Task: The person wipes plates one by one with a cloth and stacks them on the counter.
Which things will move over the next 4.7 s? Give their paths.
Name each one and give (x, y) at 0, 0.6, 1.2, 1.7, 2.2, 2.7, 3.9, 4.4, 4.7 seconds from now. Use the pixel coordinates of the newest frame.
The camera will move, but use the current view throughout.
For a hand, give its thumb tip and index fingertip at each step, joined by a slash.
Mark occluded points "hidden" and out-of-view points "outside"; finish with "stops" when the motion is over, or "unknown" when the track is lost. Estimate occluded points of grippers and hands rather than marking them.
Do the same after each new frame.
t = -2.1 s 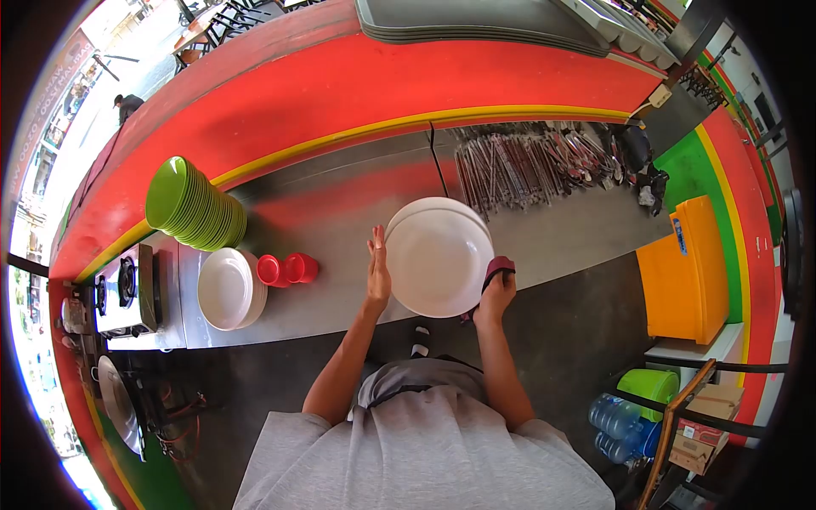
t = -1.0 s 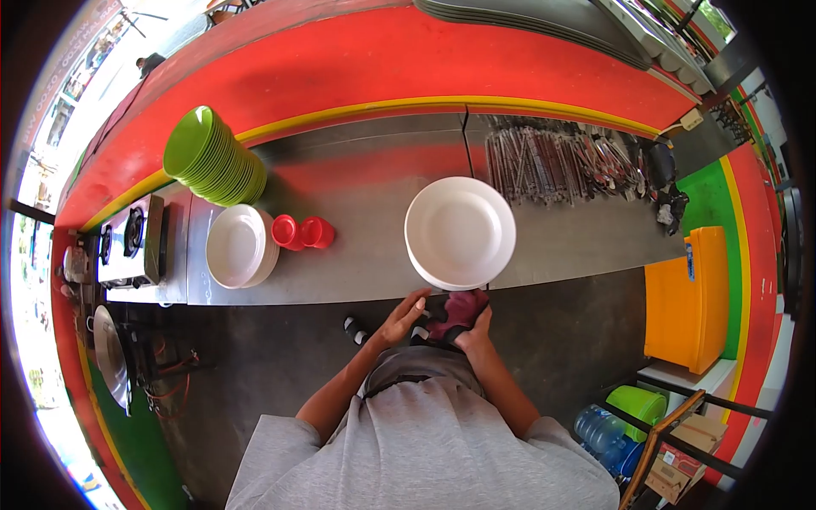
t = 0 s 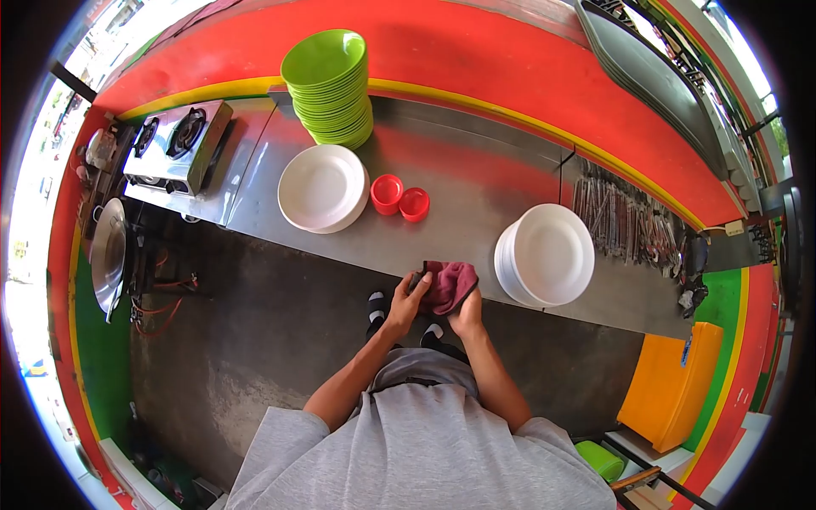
maroon cloth: (446, 287) (430, 268) (422, 263) (410, 277) (409, 255) (393, 248) (373, 240) (360, 239) (350, 235)
left hand: (425, 276)/(432, 273) (407, 273)/(406, 275) (423, 282)/(433, 249) (390, 295)/(390, 250) (380, 275)/(390, 233) (349, 264)/(364, 248) (285, 193)/(275, 184) stops
right hand: (470, 272)/(450, 267) (408, 275)/(419, 244) (410, 252)/(402, 240) (380, 283)/(376, 258) (445, 247)/(431, 230) (423, 242)/(414, 226) (389, 228)/(379, 211) (376, 222)/(367, 208) (369, 216)/(358, 205)

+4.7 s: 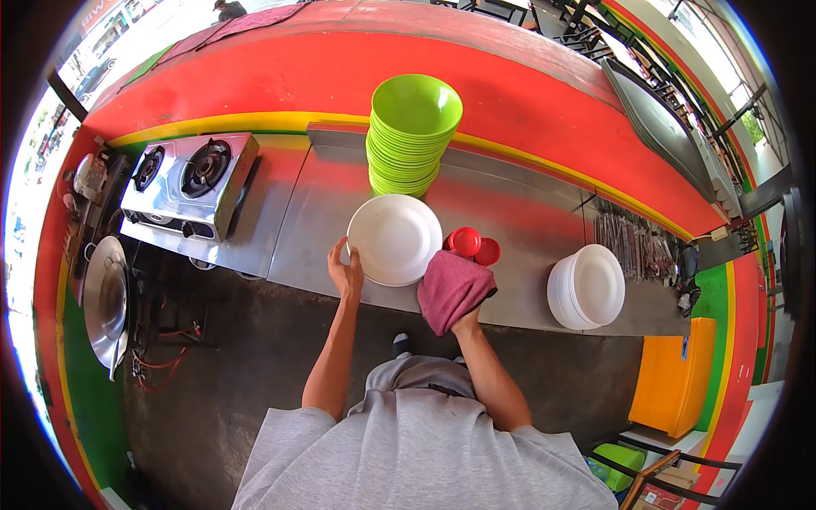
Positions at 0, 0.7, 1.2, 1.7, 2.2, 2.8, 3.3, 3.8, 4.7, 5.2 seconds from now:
maroon cloth: (453, 289) (455, 287) (460, 288) (463, 293) (464, 279) (495, 267) (495, 290) (497, 299) (507, 296) (514, 298)
white plate: (394, 238) (394, 238) (396, 241) (432, 253) (473, 265) (471, 270) (468, 264) (471, 264) (451, 316) (471, 278)
left hand: (354, 249)/(346, 239) (360, 243)/(348, 241) (351, 238)/(360, 233) (394, 246)/(403, 246) (432, 254)/(446, 264) (438, 256)/(443, 272) (436, 249)/(441, 263) (435, 254)/(442, 256) (468, 269)/(463, 267) (434, 275)/(436, 269)
right hand: (473, 271)/(458, 260) (475, 267)/(459, 258) (471, 271)/(461, 258) (445, 316)/(443, 300) (427, 293)/(428, 269) (470, 271)/(473, 253) (487, 293)/(488, 284) (492, 297)/(492, 286) (487, 287)/(493, 277) (513, 288)/(513, 280)

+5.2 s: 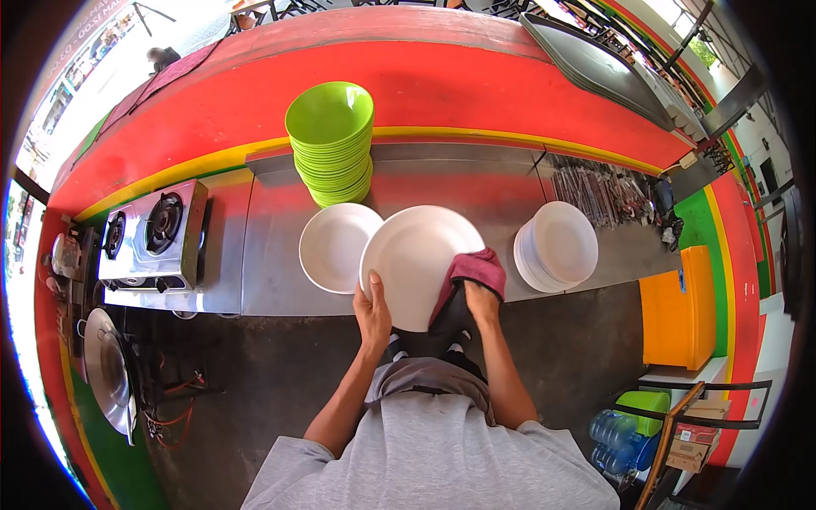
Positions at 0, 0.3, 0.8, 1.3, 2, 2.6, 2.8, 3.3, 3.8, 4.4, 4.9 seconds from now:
maroon cloth: (469, 278) (467, 285) (459, 284) (469, 270) (476, 274) (477, 269) (473, 274) (467, 278) (472, 270) (471, 283) (489, 281)
white plate: (422, 268) (418, 282) (407, 314) (423, 278) (433, 254) (429, 272) (429, 261) (429, 254) (426, 272) (431, 252) (436, 284)
left hand: (376, 275)/(380, 268) (382, 264)/(382, 259) (409, 275)/(403, 266) (385, 246)/(380, 264) (373, 244)/(383, 258) (383, 241)/(392, 257) (371, 249)/(387, 257) (374, 253)/(384, 257) (384, 245)/(380, 261) (373, 256)/(387, 265) (391, 254)/(396, 251)
right hand: (465, 268)/(463, 260) (459, 277)/(461, 267) (437, 281)/(447, 270) (462, 261)/(461, 252) (470, 267)/(471, 257) (465, 266)/(467, 255) (464, 266)/(464, 259) (462, 268)/(465, 258) (453, 268)/(465, 249) (457, 274)/(465, 263) (474, 279)/(479, 267)

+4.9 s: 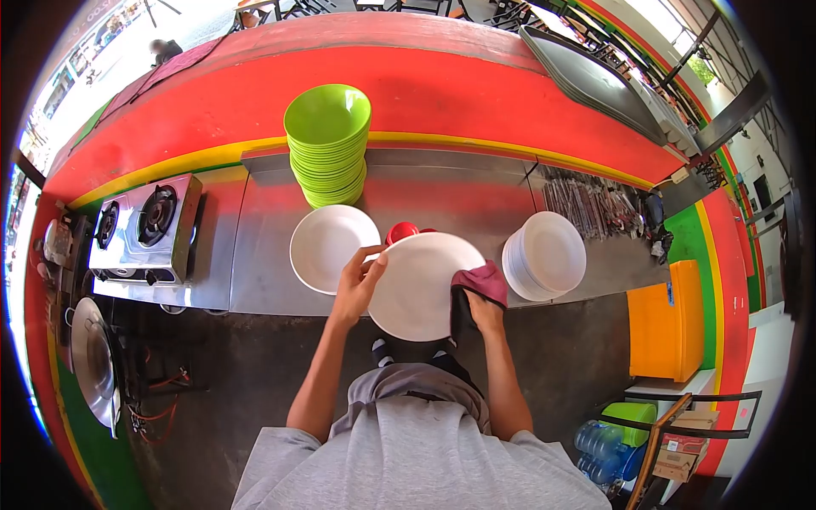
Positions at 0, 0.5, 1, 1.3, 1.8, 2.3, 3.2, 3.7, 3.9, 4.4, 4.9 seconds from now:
maroon cloth: (477, 286) (479, 279) (443, 279) (442, 285) (441, 291) (436, 276) (438, 276) (461, 284) (460, 297) (489, 298) (550, 276)
white plate: (425, 287) (415, 267) (435, 269) (424, 268) (424, 272) (424, 274) (423, 282) (416, 282) (425, 276) (450, 263) (495, 285)
left hand: (382, 254)/(387, 253) (368, 251)/(381, 252) (392, 264)/(403, 265) (380, 263)/(391, 268) (377, 266)/(387, 272) (380, 268)/(388, 268) (383, 280)/(390, 276) (367, 282)/(380, 283) (372, 283)/(384, 280) (398, 271)/(405, 264) (435, 261)/(440, 260)
right hand: (462, 283)/(467, 272) (449, 309)/(454, 283) (410, 294)/(418, 263) (415, 305)/(419, 274) (412, 309)/(419, 277) (403, 299)/(412, 269) (408, 300)/(411, 278) (447, 281)/(449, 273) (455, 289)/(457, 282) (502, 289)/(507, 273) (543, 272)/(555, 261)

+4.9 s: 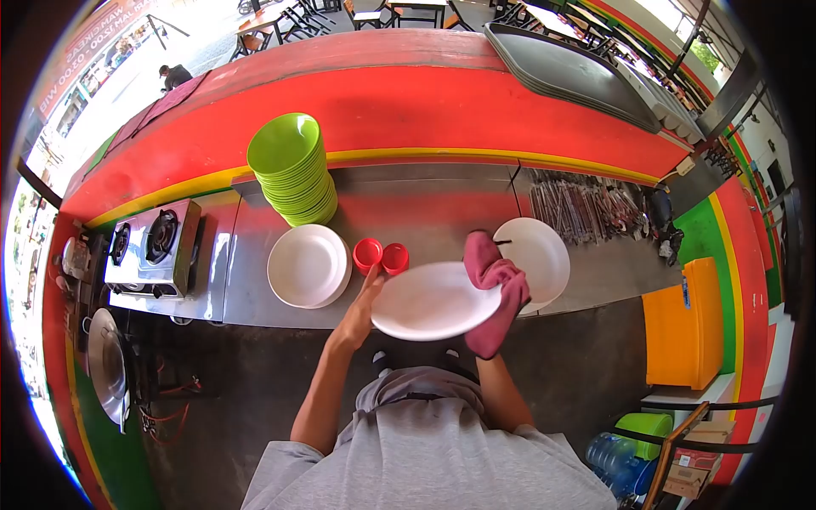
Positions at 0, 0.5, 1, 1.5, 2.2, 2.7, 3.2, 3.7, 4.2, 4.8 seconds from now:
maroon cloth: (497, 291) (495, 290) (489, 298) (480, 298) (491, 290) (466, 307) (489, 302) (527, 333) (567, 333) (572, 319)
white plate: (435, 301) (435, 265) (440, 252) (428, 263) (430, 281) (425, 259) (436, 282) (482, 318) (503, 308) (522, 271)
left hand: (370, 277)/(385, 275) (367, 264)/(387, 256) (378, 267)/(399, 258) (369, 277)/(390, 270) (368, 255)/(387, 255) (379, 280)/(400, 275) (389, 270)/(393, 297) (429, 323)/(423, 317) (463, 284)/(468, 295) (493, 264)/(489, 280)
right hand: (487, 286)/(505, 273) (488, 260)/(490, 253) (475, 276)/(482, 264) (472, 273)/(475, 266) (477, 269)/(480, 249) (468, 284)/(454, 279) (495, 272)/(487, 269) (502, 328)/(513, 303) (545, 318)/(561, 304) (583, 291)/(559, 298)

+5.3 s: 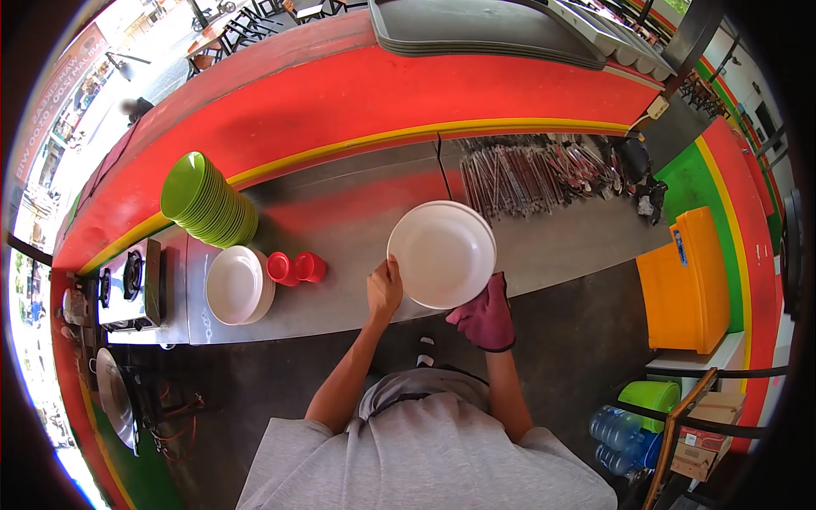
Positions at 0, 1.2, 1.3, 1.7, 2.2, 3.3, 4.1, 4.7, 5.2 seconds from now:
maroon cloth: (486, 316) (423, 340) (422, 338) (403, 334) (383, 321) (302, 337) (261, 324) (251, 332) (254, 331)
left hand: (392, 255)/(393, 273) (375, 317)/(402, 305) (383, 322)/(396, 305) (364, 314)/(361, 306) (331, 300)/(330, 287) (244, 323)/(244, 312) (219, 310)/(213, 309) stops
right hand: (495, 283)/(470, 279) (419, 319)/(405, 325) (413, 318)/(399, 322) (398, 322)/(377, 312) (387, 324)/(375, 316) (344, 340)/(334, 339) (259, 306)/(254, 298) (240, 322)/(238, 310) (243, 320)/(239, 310)

